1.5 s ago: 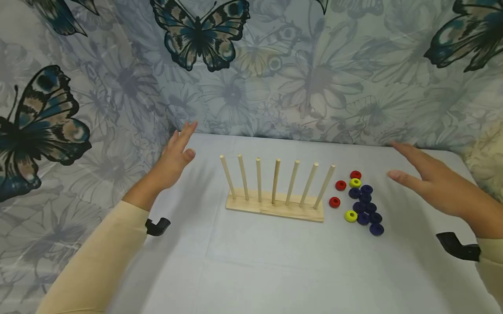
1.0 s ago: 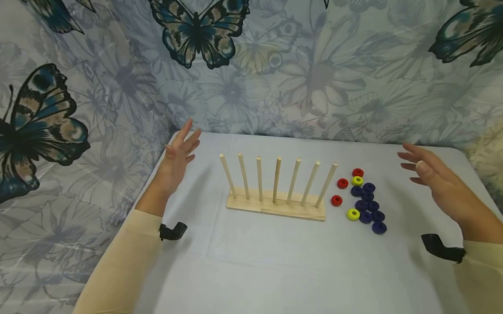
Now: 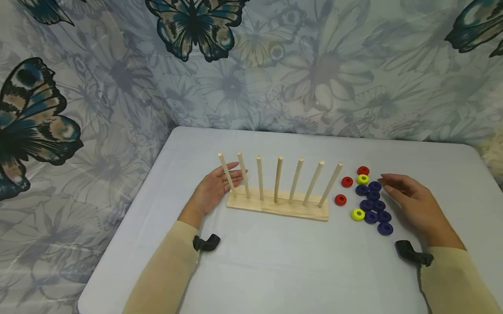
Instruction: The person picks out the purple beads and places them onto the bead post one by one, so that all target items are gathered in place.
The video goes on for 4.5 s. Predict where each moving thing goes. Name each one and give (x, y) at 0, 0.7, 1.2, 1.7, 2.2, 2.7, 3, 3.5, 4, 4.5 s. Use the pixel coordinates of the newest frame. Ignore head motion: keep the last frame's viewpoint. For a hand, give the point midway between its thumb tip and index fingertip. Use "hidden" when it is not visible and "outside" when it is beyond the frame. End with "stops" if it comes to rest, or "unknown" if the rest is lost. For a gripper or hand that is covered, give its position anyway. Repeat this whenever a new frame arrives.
purple bead: (375, 187) (375, 187) (379, 187) (383, 182) (374, 180) (370, 177) (367, 176) (362, 169) (353, 159) (335, 159)
left hand: (235, 165) (239, 181) stops
right hand: (391, 180) (383, 187) (385, 186) (389, 181) (381, 179) (376, 177) (373, 179) (368, 168) (357, 158) (339, 159)

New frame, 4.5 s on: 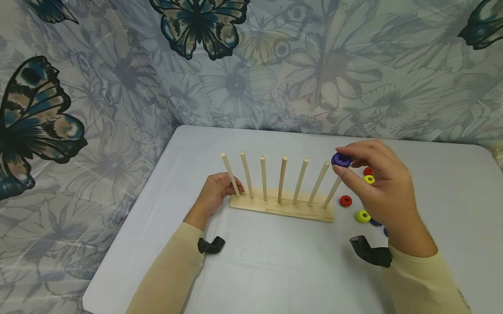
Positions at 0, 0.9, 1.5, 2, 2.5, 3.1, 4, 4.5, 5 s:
purple bead: (341, 160) (327, 164) (316, 186) (310, 204) stops
right hand: (345, 160) (333, 166) (333, 169) (336, 168) (356, 159) (391, 151) (404, 149) (412, 156) (407, 163)

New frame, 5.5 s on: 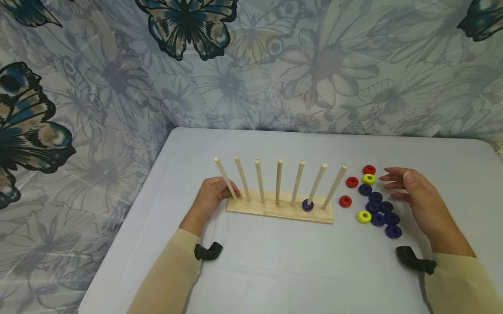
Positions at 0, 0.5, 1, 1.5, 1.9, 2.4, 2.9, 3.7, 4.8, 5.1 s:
purple bead: (376, 197) (376, 197) (380, 195) (385, 192) (387, 189) (386, 189) (386, 187) (384, 183) (376, 181) (374, 182)
right hand: (399, 172) (387, 185) (386, 190) (390, 189) (393, 187) (394, 188) (393, 185) (391, 183) (383, 182) (380, 184)

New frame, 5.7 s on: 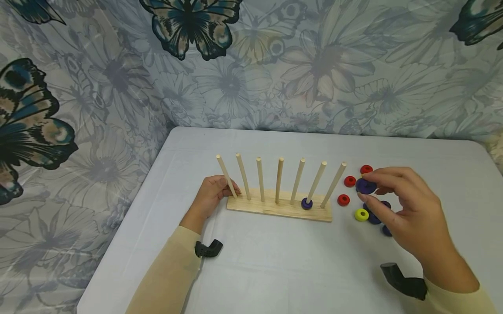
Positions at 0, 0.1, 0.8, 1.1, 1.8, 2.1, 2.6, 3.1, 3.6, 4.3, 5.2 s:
purple bead: (366, 186) (365, 187) (352, 193) (350, 184) (335, 167) (328, 165) (325, 164) (308, 200) stops
right hand: (373, 187) (373, 189) (358, 197) (357, 189) (339, 169) (332, 166) (328, 163) (328, 169) (336, 168) (373, 164) (388, 173)

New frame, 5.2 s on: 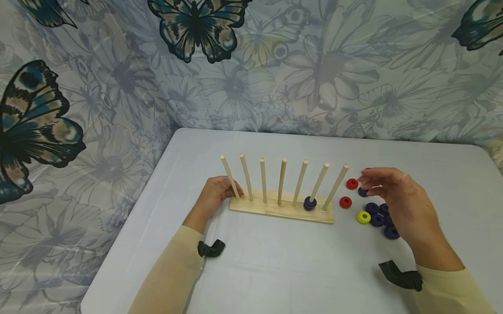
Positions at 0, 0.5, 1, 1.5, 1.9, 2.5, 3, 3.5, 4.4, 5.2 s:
purple bead: (364, 192) (364, 192) (364, 192) (364, 192) (364, 192) (362, 192) (363, 193) (364, 193) (371, 188) (369, 183)
right hand: (390, 175) (398, 173) (394, 176) (384, 183) (373, 189) (371, 192) (372, 192) (373, 191) (378, 187) (377, 186)

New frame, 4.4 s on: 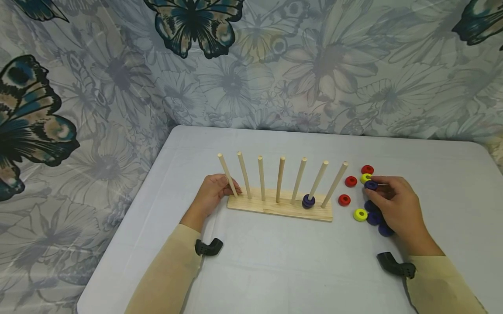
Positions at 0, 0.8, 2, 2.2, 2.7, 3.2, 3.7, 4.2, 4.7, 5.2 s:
purple bead: (371, 186) (370, 181) (366, 180) (367, 181) (359, 186) (351, 191) (351, 181) (340, 172) (336, 166) (328, 164)
right hand: (378, 185) (376, 184) (374, 183) (375, 183) (366, 188) (359, 191) (358, 181) (348, 173) (343, 165) (335, 164)

